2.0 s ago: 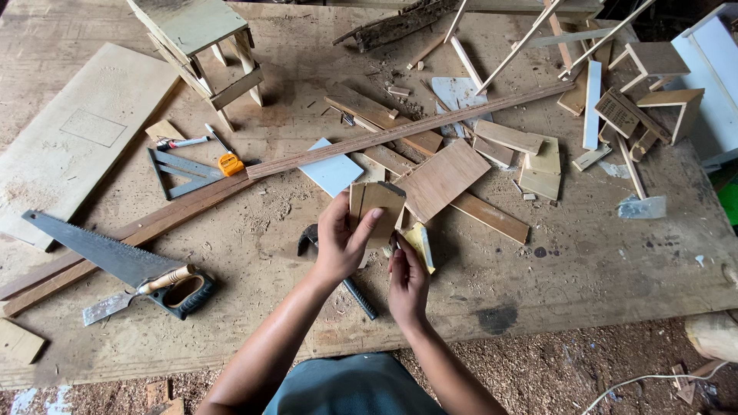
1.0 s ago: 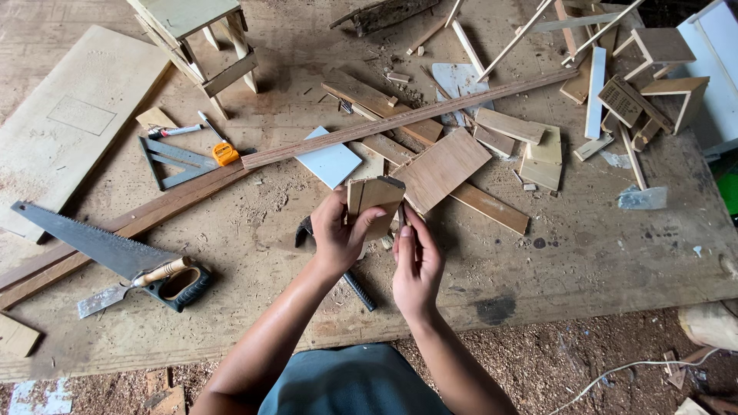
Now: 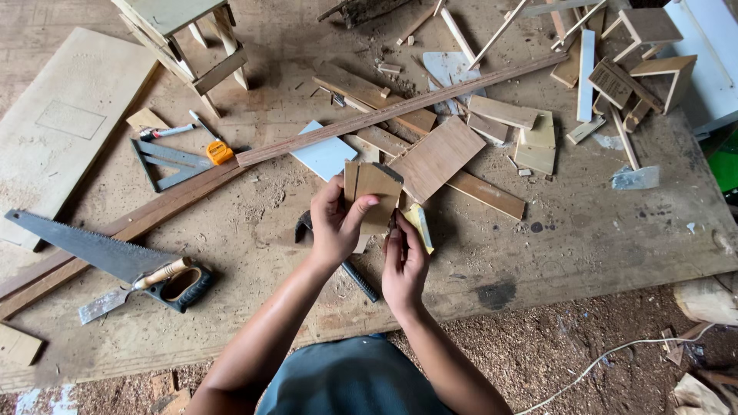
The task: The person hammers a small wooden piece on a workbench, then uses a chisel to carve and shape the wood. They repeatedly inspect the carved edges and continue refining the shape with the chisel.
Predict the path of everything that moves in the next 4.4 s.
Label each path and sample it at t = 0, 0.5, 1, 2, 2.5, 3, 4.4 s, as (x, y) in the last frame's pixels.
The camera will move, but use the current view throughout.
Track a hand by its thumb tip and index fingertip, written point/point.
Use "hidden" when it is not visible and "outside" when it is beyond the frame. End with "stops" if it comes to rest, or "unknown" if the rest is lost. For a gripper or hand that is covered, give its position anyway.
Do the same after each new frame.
small plywood piece with dark line and jagged edge: (372, 195) (377, 201) (373, 204) (394, 227) (392, 223) (401, 220) (392, 202)
small dark chisel-like tool: (393, 221) (398, 226) (397, 223) (422, 233) (416, 237) (425, 231) (418, 204)
left hand: (374, 198)/(365, 193) (377, 206)/(370, 196) (373, 211)/(364, 205) (395, 234)/(384, 221) (393, 229)/(384, 216) (403, 225)/(395, 212) (394, 206)/(383, 194)
right hand: (394, 238)/(394, 218) (400, 241)/(398, 222) (396, 242)/(394, 224) (419, 251)/(415, 232) (416, 252)/(415, 231) (426, 241)/(421, 221) (413, 222)/(415, 202)

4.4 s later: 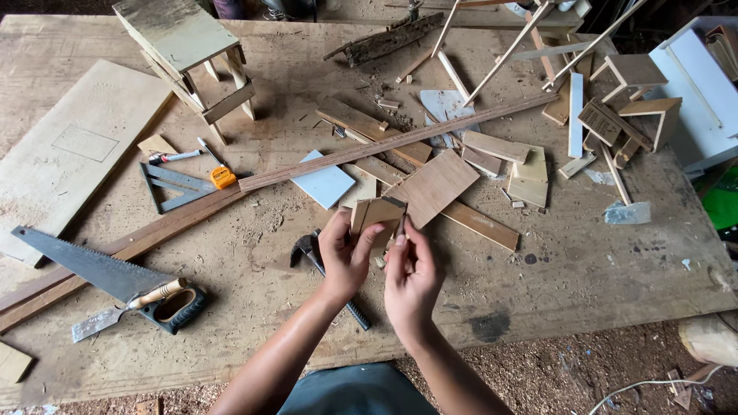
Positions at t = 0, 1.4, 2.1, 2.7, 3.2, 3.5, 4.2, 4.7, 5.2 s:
small plywood piece with dark line and jagged edge: (377, 221) (362, 218) (361, 213) (355, 216) (354, 216) (353, 217) (366, 221) (375, 211) (359, 216)
small dark chisel-like tool: (401, 225) (382, 246) (382, 239) (376, 254) (377, 248) (376, 255) (409, 253) (416, 242) (376, 253)
left hand: (379, 226)/(369, 214) (362, 218)/(358, 211) (359, 218)/(352, 210) (356, 217)/(349, 210) (356, 219)/(349, 211) (356, 218)/(348, 213) (355, 215)/(349, 185) (392, 241)/(378, 191) (371, 230)/(360, 185)
right hand: (397, 242)/(398, 223) (382, 254)/(383, 237) (379, 261)/(380, 244) (374, 262)/(373, 244) (376, 264)/(373, 249) (375, 267)/(373, 252) (406, 266)/(406, 248) (417, 265)/(417, 242) (383, 272)/(380, 250)

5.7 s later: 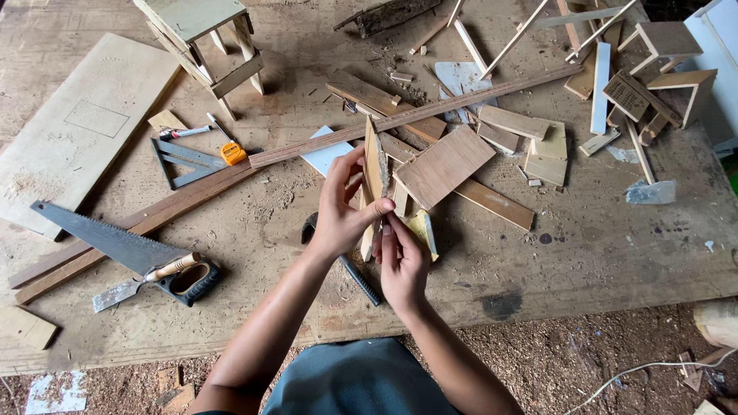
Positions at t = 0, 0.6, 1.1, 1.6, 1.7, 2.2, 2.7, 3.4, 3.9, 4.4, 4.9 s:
small plywood piece with dark line and jagged edge: (375, 182) (370, 180) (379, 181) (386, 177) (383, 174) (354, 173) (346, 173) (372, 189) (376, 194) (375, 191) (366, 189)
small dark chisel-like tool: (385, 222) (384, 228) (390, 228) (399, 219) (395, 226) (377, 230) (376, 237) (397, 221) (400, 195) (397, 198) (391, 211)
left hand: (395, 212)/(367, 146) (396, 212)/(364, 153) (403, 212)/(371, 153) (410, 209)/(375, 153) (407, 209)/(372, 152) (385, 196)/(344, 147) (382, 193)/(335, 150) (374, 193)/(360, 185) (376, 199)/(365, 198) (374, 197)/(363, 195) (371, 195)/(354, 195)
right hand: (386, 230)/(381, 209) (384, 240)/(379, 220) (390, 238)/(387, 218) (396, 233)/(394, 212) (393, 237)/(391, 218) (377, 247)/(374, 226) (377, 250)/(375, 231) (397, 242)/(399, 219) (400, 214)/(399, 192) (394, 219)/(396, 197) (389, 227)/(391, 203)

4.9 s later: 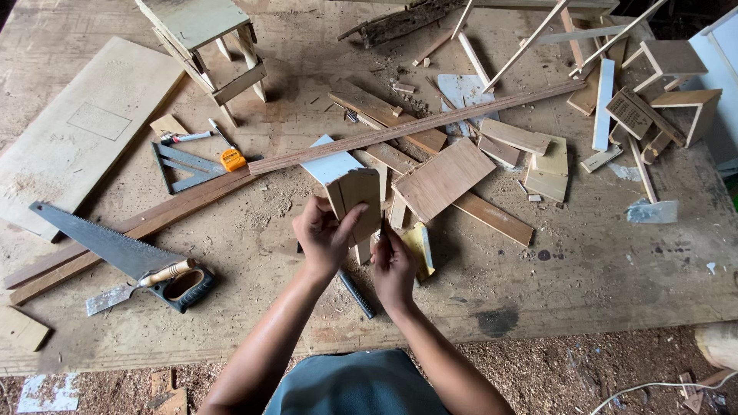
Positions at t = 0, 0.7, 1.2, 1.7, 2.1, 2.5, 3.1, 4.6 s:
small plywood piece with dark line and jagged edge: (356, 202) (358, 205) (368, 199) (367, 199) (365, 200) (358, 202) (364, 204) (392, 221)
small dark chisel-like tool: (383, 224) (382, 213) (388, 209) (389, 207) (384, 211) (414, 209) (388, 219) (413, 236)
left hand: (361, 209)/(344, 208) (360, 210)/(344, 209) (370, 211)/(348, 209) (370, 214)/(350, 210) (366, 213)/(347, 209) (364, 208)/(343, 204) (367, 211)/(350, 208) (397, 224)/(388, 223)
right hand: (380, 239)/(383, 215) (380, 238)/(384, 213) (390, 234)/(379, 215) (392, 229)/(386, 217) (388, 230)/(371, 215) (417, 224)/(427, 205) (387, 239)/(389, 217) (413, 247)/(411, 234)

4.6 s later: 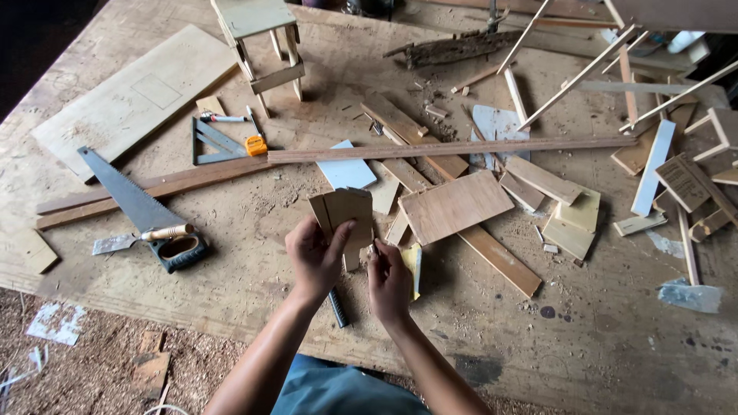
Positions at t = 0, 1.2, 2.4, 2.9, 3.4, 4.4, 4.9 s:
small plywood piece with dark line and jagged edge: (346, 218) (293, 197) (277, 182) (291, 194) (295, 199) (293, 224) (303, 227)
small dark chisel-like tool: (375, 242) (346, 221) (348, 213) (351, 229) (350, 241) (324, 188) (323, 191)
left hand: (350, 222)/(341, 219) (258, 165)/(258, 154) (260, 145)/(261, 134) (275, 157)/(277, 146) (279, 164)/(282, 155) (298, 193)/(301, 180) (302, 200)/(299, 186)
right hand: (372, 253)/(374, 240) (344, 232)/(348, 216) (332, 233)/(341, 220) (343, 243)/(349, 228) (345, 253)/(351, 239) (323, 224)/(326, 199) (330, 226)/(326, 197)

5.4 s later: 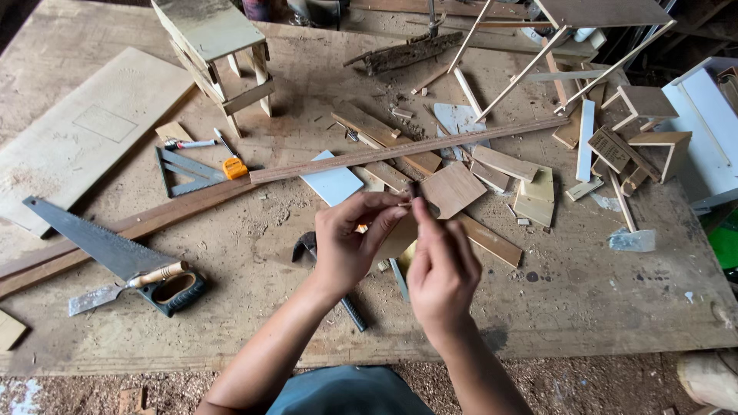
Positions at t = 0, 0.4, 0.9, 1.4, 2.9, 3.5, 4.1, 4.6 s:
small plywood piece with dark line and jagged edge: (397, 234) (396, 232) (394, 226) (393, 228) (390, 232) (394, 221) stops
small dark chisel-like tool: (414, 194) (407, 198) (425, 188) (412, 195) (394, 204) (452, 167) (445, 189) (422, 209)
left hand: (399, 212)/(398, 202) (396, 211)/(395, 196) (385, 212)/(385, 196) (387, 208)/(385, 193) (399, 232)/(399, 208) (402, 223)/(401, 200) (397, 216)/(397, 192) (406, 228)/(399, 197)
right hand: (420, 224)/(412, 200) (419, 213)/(425, 194) (427, 212)/(424, 193) (417, 213)/(414, 199) (409, 225)/(408, 212) (454, 197)/(451, 179) (460, 217)/(451, 192) (434, 232)/(438, 211)

